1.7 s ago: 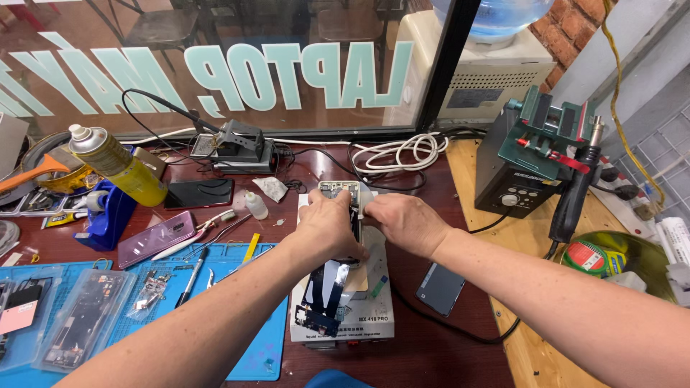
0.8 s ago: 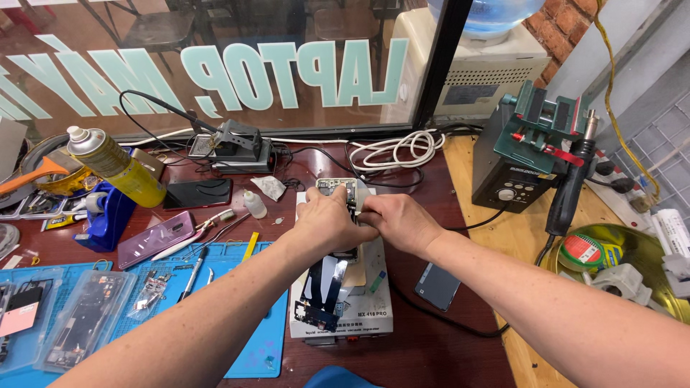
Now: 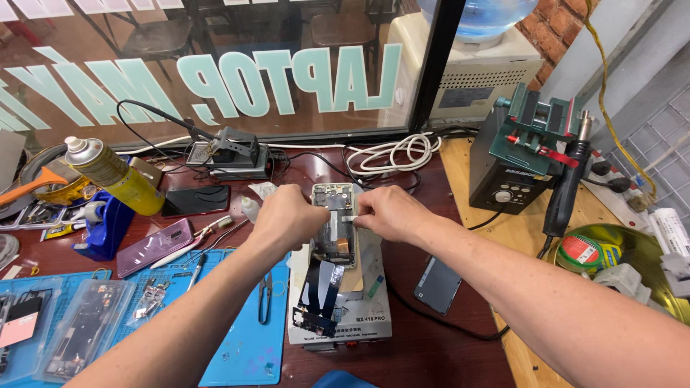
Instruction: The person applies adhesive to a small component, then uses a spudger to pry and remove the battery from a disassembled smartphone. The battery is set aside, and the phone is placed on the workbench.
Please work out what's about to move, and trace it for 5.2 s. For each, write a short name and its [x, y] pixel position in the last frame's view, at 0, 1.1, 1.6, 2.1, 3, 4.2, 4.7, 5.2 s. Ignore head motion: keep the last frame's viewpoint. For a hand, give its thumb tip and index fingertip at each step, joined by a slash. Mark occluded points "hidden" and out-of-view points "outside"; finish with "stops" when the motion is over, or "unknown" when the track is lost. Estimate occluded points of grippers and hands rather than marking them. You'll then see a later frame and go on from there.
silver-white phone battery: [334, 226] [264, 226] [245, 223] [215, 233] [239, 215] [190, 245] [118, 293] [153, 345]
flat metal pry strip: [349, 218] [234, 208] [215, 242] [312, 221] [211, 202] [154, 201] [160, 209] [166, 215]
left hand: [320, 215]/[306, 218] [266, 213]/[278, 212] [245, 215]/[261, 215] [219, 239]/[220, 234] [244, 213]/[246, 205] [180, 252]/[190, 241] [102, 297]/[106, 289] [131, 353]/[131, 346]
right hand: [357, 221]/[362, 218] [289, 216]/[295, 218] [288, 196]/[298, 215] [357, 203]/[358, 204] [270, 208]/[273, 204] [241, 199]/[245, 222] [230, 219]/[233, 242] [262, 197]/[257, 215]

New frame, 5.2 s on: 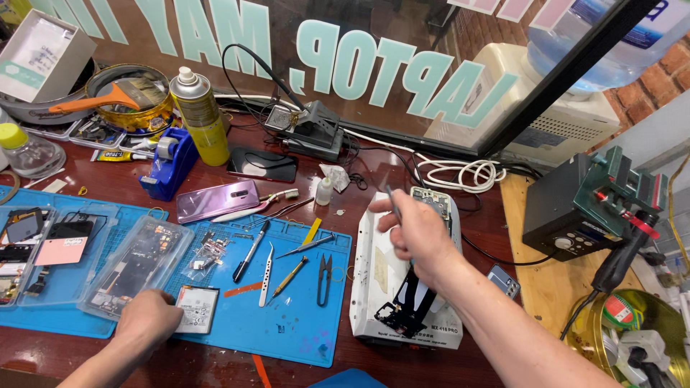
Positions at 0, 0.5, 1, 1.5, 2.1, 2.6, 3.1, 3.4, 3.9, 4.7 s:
opened smartphone with pale frame: [432, 221] [432, 221] [432, 221] [432, 221] [432, 221] [428, 229] [433, 236] [430, 236] [421, 234] [423, 233]
flat metal pry strip: [394, 205] [494, 262] [490, 256] [479, 228] [301, 314] [319, 341] stops
left hand: [174, 313]/[170, 306] [342, 259]/[343, 264] [408, 242]/[409, 239] [433, 246]/[431, 244] [294, 339]/[285, 334] [383, 319]/[381, 309] [414, 277]/[408, 255] [429, 194]/[434, 218] [407, 203]/[401, 209] [404, 218]/[406, 199]
right hand: [394, 195]/[373, 210] [485, 245]/[484, 247] [474, 241]/[475, 242] [444, 213]/[438, 215] [462, 213]/[457, 217] [454, 260]/[450, 266] [441, 245]/[445, 246] [459, 228]/[451, 230] [446, 221]/[450, 211] [429, 219]/[438, 192]

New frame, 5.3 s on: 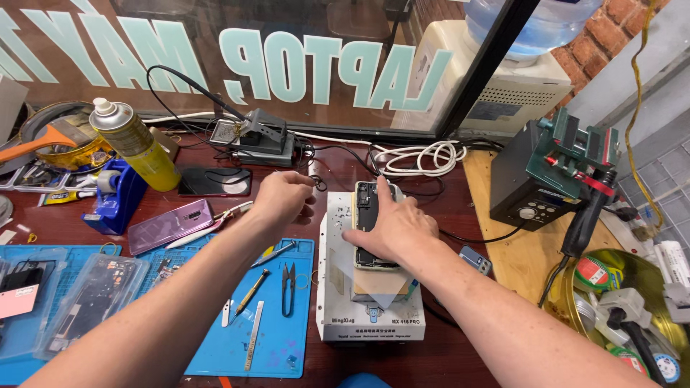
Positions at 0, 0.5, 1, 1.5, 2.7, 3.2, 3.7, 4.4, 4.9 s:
opened smartphone with pale frame: [373, 224] [389, 219] [371, 229] [380, 246] [374, 262] [379, 260] [378, 254] [371, 255] [364, 257]
left hand: [310, 191]/[317, 187] [353, 248]/[356, 233] [343, 187]/[364, 192] [349, 191]/[372, 201] [348, 208]/[364, 216] [350, 204]/[367, 214] [364, 232]/[374, 236] [359, 235]/[363, 240] [370, 231]/[370, 235]
right hand: [349, 237]/[389, 176] [368, 228]/[403, 170] [357, 241]/[394, 170] [399, 196]/[387, 174] [375, 216]/[371, 200] [380, 213]/[375, 198] [395, 207]/[389, 194] [390, 223]/[383, 213] [380, 224]/[374, 215]

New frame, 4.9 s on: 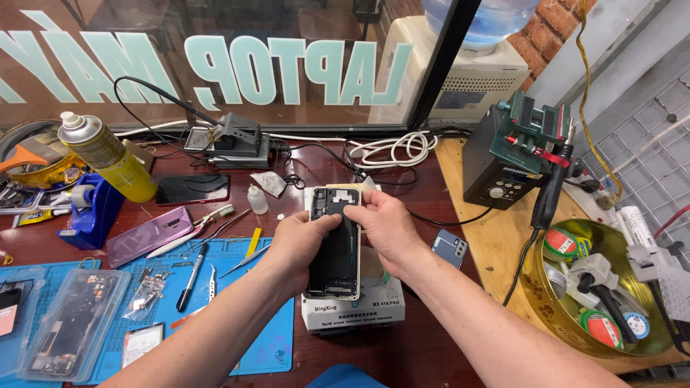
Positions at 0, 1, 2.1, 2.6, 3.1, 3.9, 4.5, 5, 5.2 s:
opened smartphone with pale frame: [334, 242] [336, 227] [389, 204] [438, 232] [441, 259] [442, 258] [436, 276] stops
blue-grey phone back cover: [447, 253] [445, 263] [394, 204] hidden hidden hidden hidden hidden hidden
opened smartphone with dark frame: [70, 327] [70, 327] [70, 327] [70, 327] [70, 327] [70, 327] [70, 327] [56, 322] [55, 324]
left hand: [337, 217]/[339, 221] [320, 208]/[336, 212] [384, 189]/[392, 187] [377, 201]/[376, 193] [317, 215]/[321, 214] [366, 231]/[369, 230] [304, 246]/[302, 234] [93, 311]/[46, 289] [92, 321]/[46, 281]
right hand: [346, 209]/[342, 201] [421, 266]/[452, 246] [392, 212]/[382, 196] [445, 231]/[420, 227] [442, 263]/[440, 260] [428, 274]/[457, 253] [386, 160]/[388, 151] [277, 184]/[279, 187] [247, 219]/[250, 218]

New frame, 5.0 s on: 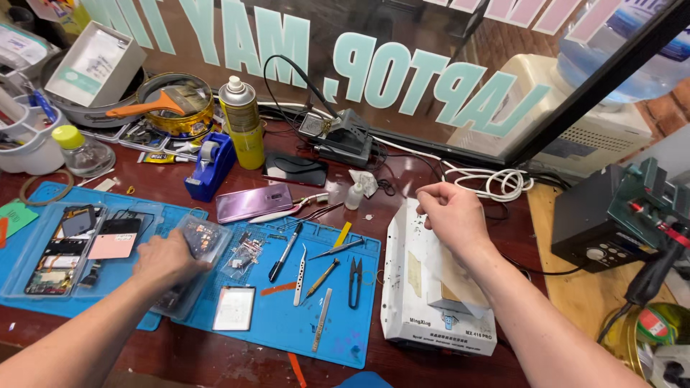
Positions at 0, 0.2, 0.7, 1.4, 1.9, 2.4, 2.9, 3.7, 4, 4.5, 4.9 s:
clear plastic hinged case: [190, 266] [186, 267] [189, 268] [220, 248] [426, 246] [568, 267] [540, 245] [531, 241] [559, 248] [582, 261] [591, 272]
opened smartphone with dark frame: [189, 267] [185, 268] [186, 269] [220, 250] [431, 250] [576, 272] [547, 251] [533, 242] [539, 250] [529, 252] [545, 248]
translucent plastic sheet: [458, 275] [458, 275] [473, 255] [477, 253] [463, 274] stops
left hand: [214, 265]/[181, 236] [213, 274]/[181, 229] [222, 269]/[194, 228] [253, 251]/[223, 204] [444, 247]/[395, 175] [489, 224]/[503, 237] [478, 218]/[489, 221] [463, 218]/[456, 211] [485, 227]/[466, 228] [491, 232]/[480, 239] [497, 224]/[492, 233]
right hand: [418, 193]/[415, 196] [380, 218]/[377, 218] [461, 223]/[497, 220] [447, 252]/[454, 229] [488, 217]/[464, 217] [565, 232]/[536, 225] [529, 225]/[557, 202] [574, 213]/[527, 200] [582, 237]/[538, 210] [587, 249]/[556, 224] [611, 266]/[594, 247]

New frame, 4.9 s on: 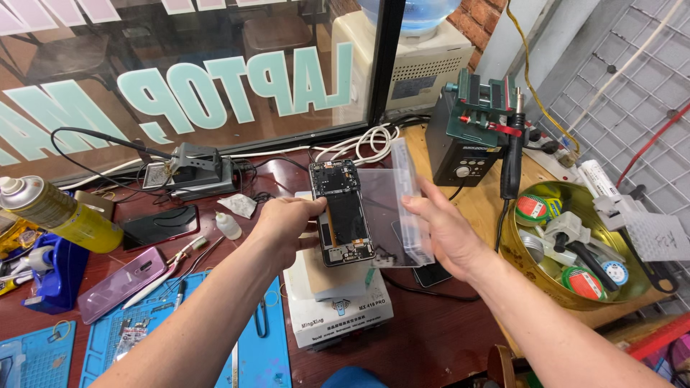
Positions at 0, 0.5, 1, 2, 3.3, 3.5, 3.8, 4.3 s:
clear plastic hinged case: [394, 213] [477, 242] [471, 254] [456, 241] stops
opened smartphone with dark frame: [341, 212] [322, 235] [321, 240] [306, 237] [314, 239] stops
left hand: [324, 200]/[325, 209] [310, 224]/[305, 235] [311, 223]/[290, 210] [277, 248]/[295, 236] [307, 230]/[302, 213] stops
right hand: [410, 200]/[416, 182] [457, 250]/[487, 213] [437, 228]/[451, 209] [333, 252]/[327, 242] [320, 212]/[312, 195] stops

